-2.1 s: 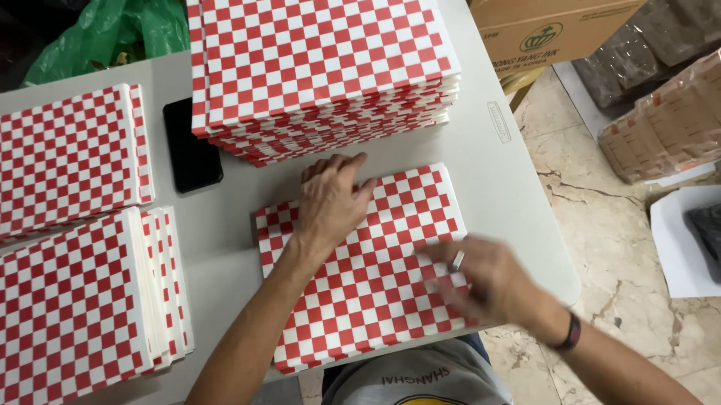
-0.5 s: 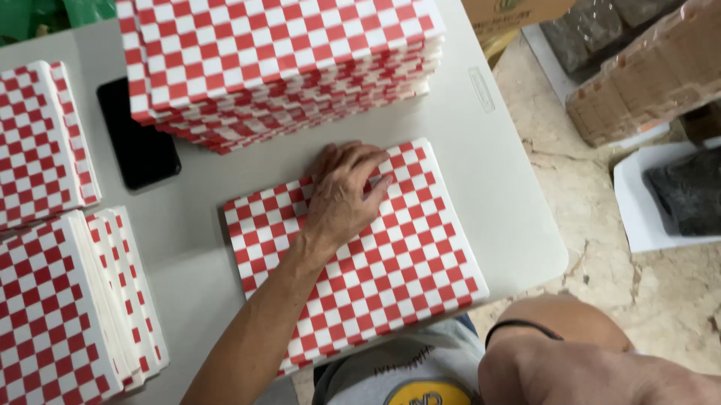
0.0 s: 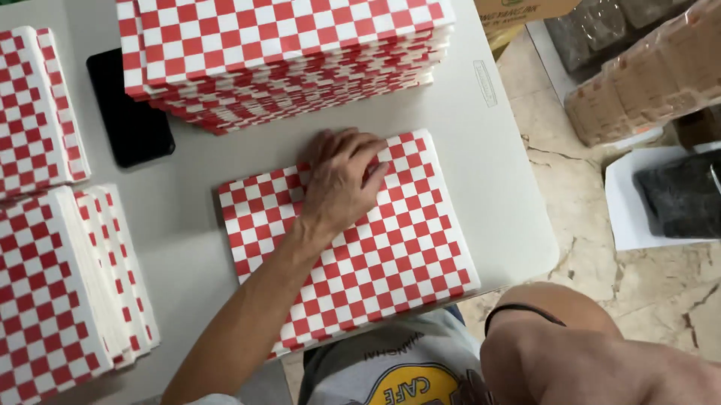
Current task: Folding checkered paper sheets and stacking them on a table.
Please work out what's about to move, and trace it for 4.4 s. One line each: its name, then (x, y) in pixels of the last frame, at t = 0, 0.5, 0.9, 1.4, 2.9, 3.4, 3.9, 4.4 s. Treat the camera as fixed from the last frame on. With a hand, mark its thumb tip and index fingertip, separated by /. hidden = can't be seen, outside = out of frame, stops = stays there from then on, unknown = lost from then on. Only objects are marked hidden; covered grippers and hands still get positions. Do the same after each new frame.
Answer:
thin stack of red-and-white checkered paper sheets: (349, 242) (349, 242) (349, 242) (355, 251) (366, 251) (352, 250) (359, 248) (358, 246)
left hand: (388, 171)/(385, 152) (384, 167)/(378, 147) (383, 165)/(377, 144) (392, 169)/(385, 150) (379, 163)/(378, 190) (356, 188)/(369, 192) (378, 168)/(363, 184) (388, 179)/(379, 157)
right hand: (541, 393)/(567, 394) (525, 234)/(503, 235) (446, 149)/(430, 114) (432, 192)/(405, 151) (449, 172)/(430, 142) (468, 161)/(439, 128) (446, 174)/(419, 142) (477, 159)/(447, 125)

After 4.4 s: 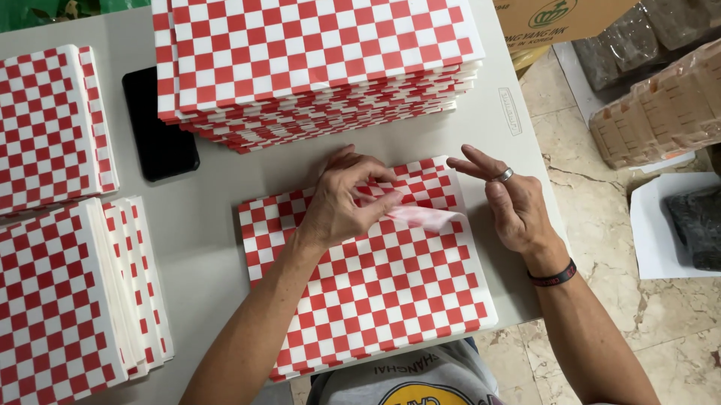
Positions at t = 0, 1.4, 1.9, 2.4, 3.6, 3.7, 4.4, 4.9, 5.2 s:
left hand: (401, 199)/(394, 176) (395, 191)/(375, 205) (386, 177)/(377, 213) (396, 196)/(385, 170) (400, 188)/(378, 207) (401, 190)/(378, 204) (399, 189)/(378, 204) (395, 182)/(380, 203) (400, 188)/(378, 202)
right hand: (494, 185)/(465, 148) (462, 195)/(438, 165) (469, 190)/(446, 157) (481, 198)/(454, 153) (465, 190)/(441, 156) (462, 195)/(436, 161) (464, 195)/(440, 162) (475, 185)/(453, 152) (465, 194)/(441, 161)

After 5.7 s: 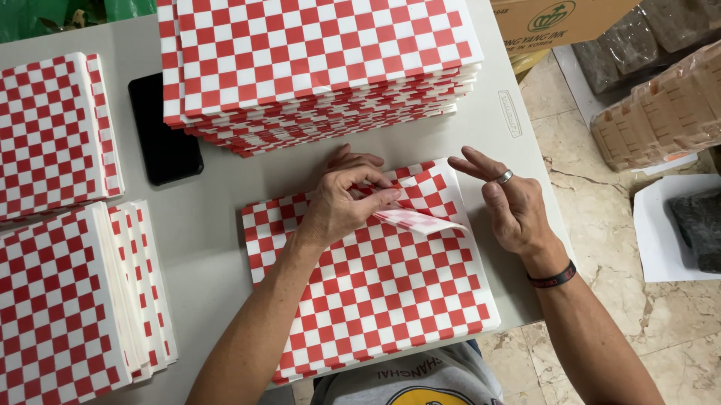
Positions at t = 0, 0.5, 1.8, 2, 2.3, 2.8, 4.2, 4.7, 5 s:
left hand: (399, 196)/(389, 188) (396, 192)/(398, 186) (384, 180)/(377, 215) (399, 191)/(375, 206) (399, 195)/(386, 184) (402, 191)/(377, 203) (400, 189)/(380, 201) stops
right hand: (491, 183)/(467, 146) (447, 202)/(444, 208) (479, 184)/(451, 157) (464, 191)/(436, 164) (493, 191)/(459, 153) (466, 199)/(438, 165) (468, 195)/(443, 162) (470, 186)/(447, 159) (463, 196)/(436, 166)

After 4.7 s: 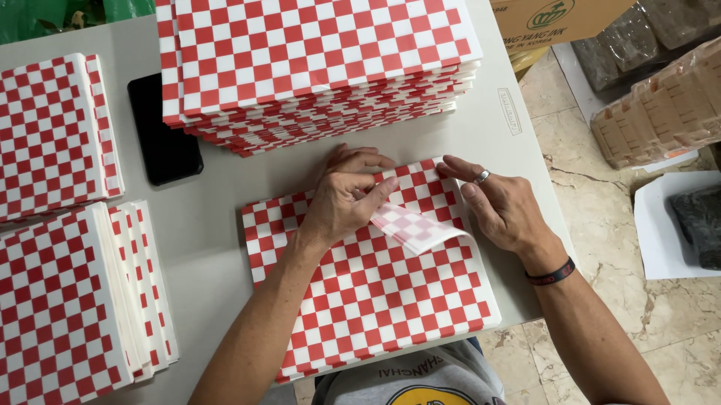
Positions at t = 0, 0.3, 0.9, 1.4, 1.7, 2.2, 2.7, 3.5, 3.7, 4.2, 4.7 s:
left hand: (399, 184)/(380, 207) (399, 184)/(379, 203) (392, 178)/(381, 205) (394, 184)/(380, 183) (397, 186)/(378, 206) (395, 182)/(385, 187) (389, 179)/(383, 188) (392, 181)/(379, 187) (397, 186)/(372, 206) (397, 187)/(385, 183) (400, 187)/(378, 200)
right hand: (469, 184)/(446, 158) (462, 194)/(435, 165) (473, 183)/(451, 151) (485, 186)/(460, 147) (467, 185)/(445, 154) (482, 181)/(459, 149) (474, 181)/(454, 149) (487, 179)/(461, 145) (470, 185)/(449, 153) (485, 183)/(461, 148) (464, 193)/(440, 161)

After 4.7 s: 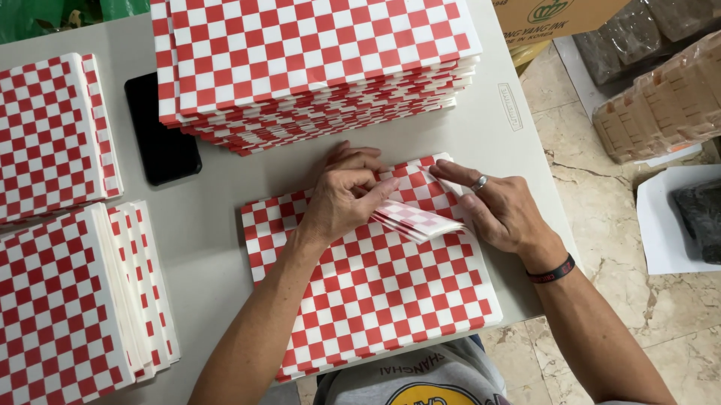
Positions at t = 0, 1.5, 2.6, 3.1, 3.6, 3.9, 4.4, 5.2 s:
right hand: (464, 191)/(439, 158) (469, 189)/(443, 155) (473, 183)/(451, 151) (484, 180)/(459, 145) (458, 191)/(436, 157) (476, 180)/(453, 147) (474, 184)/(448, 148) (480, 179)/(456, 145)

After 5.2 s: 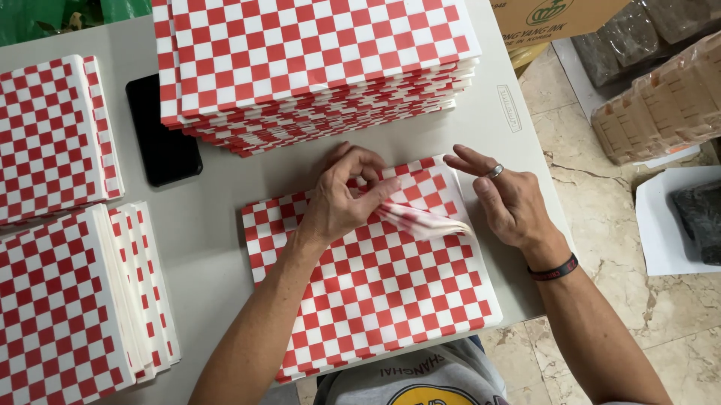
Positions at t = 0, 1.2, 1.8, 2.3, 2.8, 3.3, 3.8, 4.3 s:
left hand: (399, 185)/(379, 186) (402, 187)/(376, 201) (402, 187)/(379, 203) (396, 179)/(379, 203) (399, 183)/(383, 187) (401, 185)/(373, 201) (400, 184)/(373, 203) (405, 189)/(379, 199)
right hand: (481, 180)/(457, 146) (461, 190)/(438, 159) (463, 187)/(441, 156) (475, 180)/(453, 149) (478, 181)/(455, 145) (462, 189)/(439, 159) (470, 180)/(448, 150) (476, 192)/(443, 160)

